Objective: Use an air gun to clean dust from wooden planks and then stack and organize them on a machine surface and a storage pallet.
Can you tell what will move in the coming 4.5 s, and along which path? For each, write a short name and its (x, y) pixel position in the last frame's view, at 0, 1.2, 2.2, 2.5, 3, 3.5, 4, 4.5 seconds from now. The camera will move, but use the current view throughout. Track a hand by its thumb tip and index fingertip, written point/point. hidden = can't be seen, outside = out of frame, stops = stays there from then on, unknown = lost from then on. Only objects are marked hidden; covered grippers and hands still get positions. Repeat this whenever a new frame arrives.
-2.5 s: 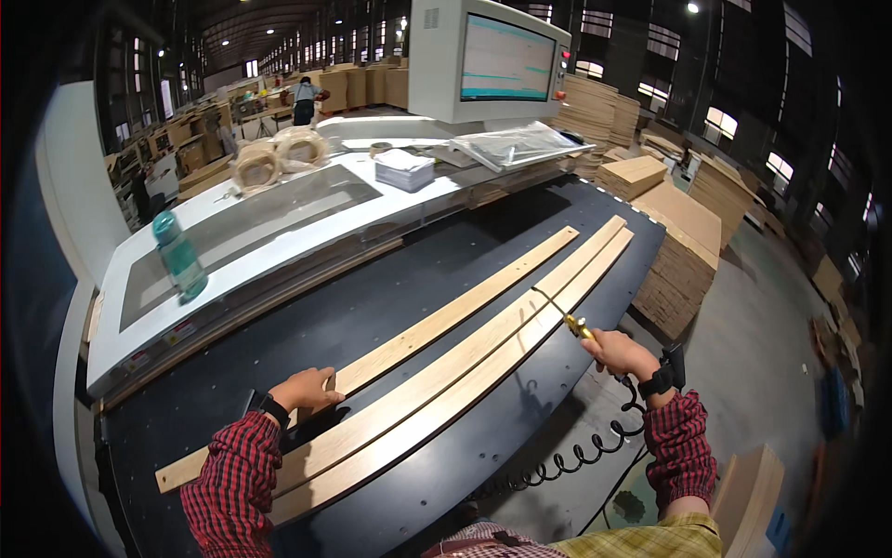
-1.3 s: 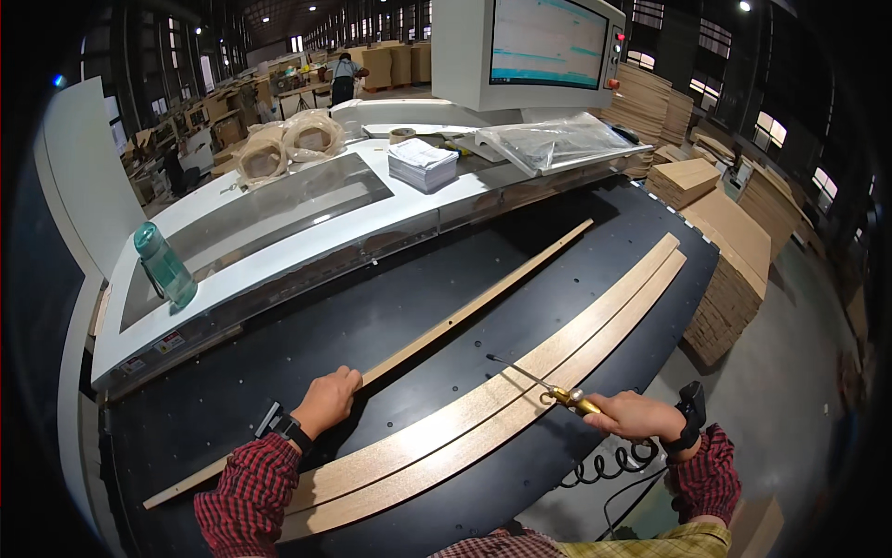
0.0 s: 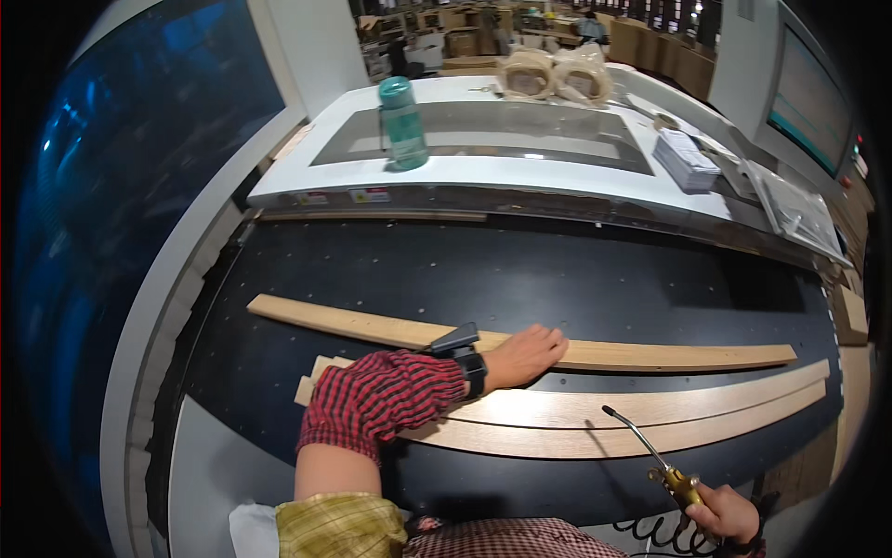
long wooden plank with drilled holes: (537, 349) (523, 341) (544, 337) (542, 322) (530, 315) (543, 337) (563, 330) (506, 322)
brass air gun with coiled hose: (676, 483) (647, 473) (707, 467) (688, 456) (655, 455) (683, 438) (739, 439) (557, 467)
left hand: (549, 356)/(563, 342) (535, 344)/(540, 342) (533, 353)/(545, 324) (540, 343)/(552, 307) (569, 332)/(570, 298) (578, 357)/(588, 318) (538, 348)/(561, 328) (496, 343)/(507, 309)
right hand: (683, 509)/(683, 498) (654, 498)/(651, 487) (722, 479)/(724, 485) (695, 476)/(700, 478) (664, 484)/(664, 472) (689, 464)/(683, 463) (743, 456)/(740, 464) (547, 507)/(548, 499)

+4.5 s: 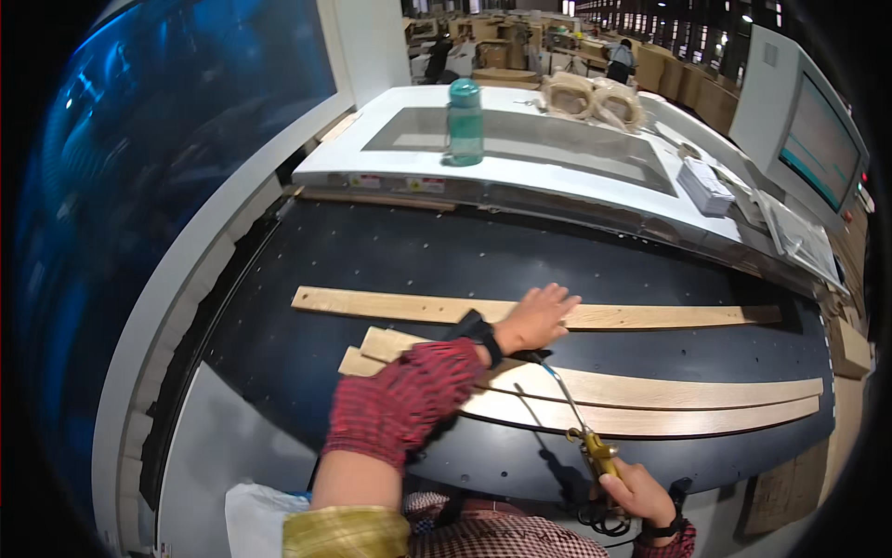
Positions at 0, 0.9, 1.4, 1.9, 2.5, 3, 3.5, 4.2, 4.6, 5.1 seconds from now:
long wooden plank with drilled holes: (557, 315) (522, 308) (522, 308) (522, 308) (595, 312) (638, 339) (601, 327) (584, 320) (586, 327) (586, 327)
brass air gun with coiled hose: (596, 451) (287, 426) (260, 416) stops
left hand: (556, 328)/(569, 298) (297, 423)/(293, 420) (255, 406)/(257, 404) (224, 312)/(224, 300) (437, 329)/(438, 294) (492, 333)/(500, 300) (532, 326)/(536, 301) (563, 337)/(567, 309) (601, 389)/(598, 371) (596, 387)/(597, 367)
right hand: (599, 479)/(595, 474) (375, 483)/(373, 453) (420, 494)/(419, 467) (614, 406)/(616, 390) (606, 329)/(615, 307) (654, 357)/(666, 337) (685, 364)/(688, 334) (681, 371)/(682, 341) (660, 399)/(658, 377) (651, 399)/(655, 379)

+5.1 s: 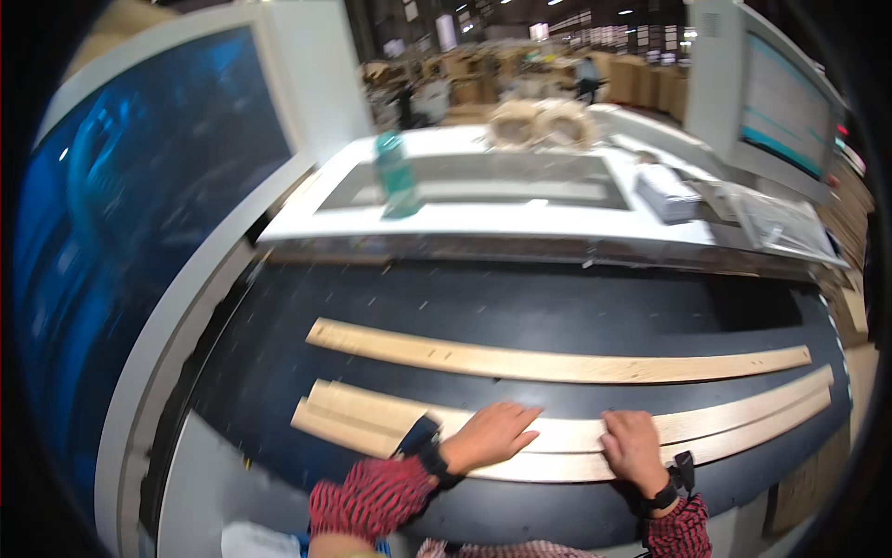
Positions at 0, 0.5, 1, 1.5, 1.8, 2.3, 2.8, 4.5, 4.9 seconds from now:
left hand: (535, 432)/(538, 411) (528, 429)/(524, 411) (529, 429)/(525, 411) (533, 429)/(532, 409) (520, 430)/(524, 409) stops
right hand: (605, 439)/(608, 417) (596, 441)/(602, 419) (597, 442)/(603, 420) (599, 440)/(606, 420) (589, 437)/(594, 417) (588, 435)/(593, 416) (587, 443)/(595, 418) stops

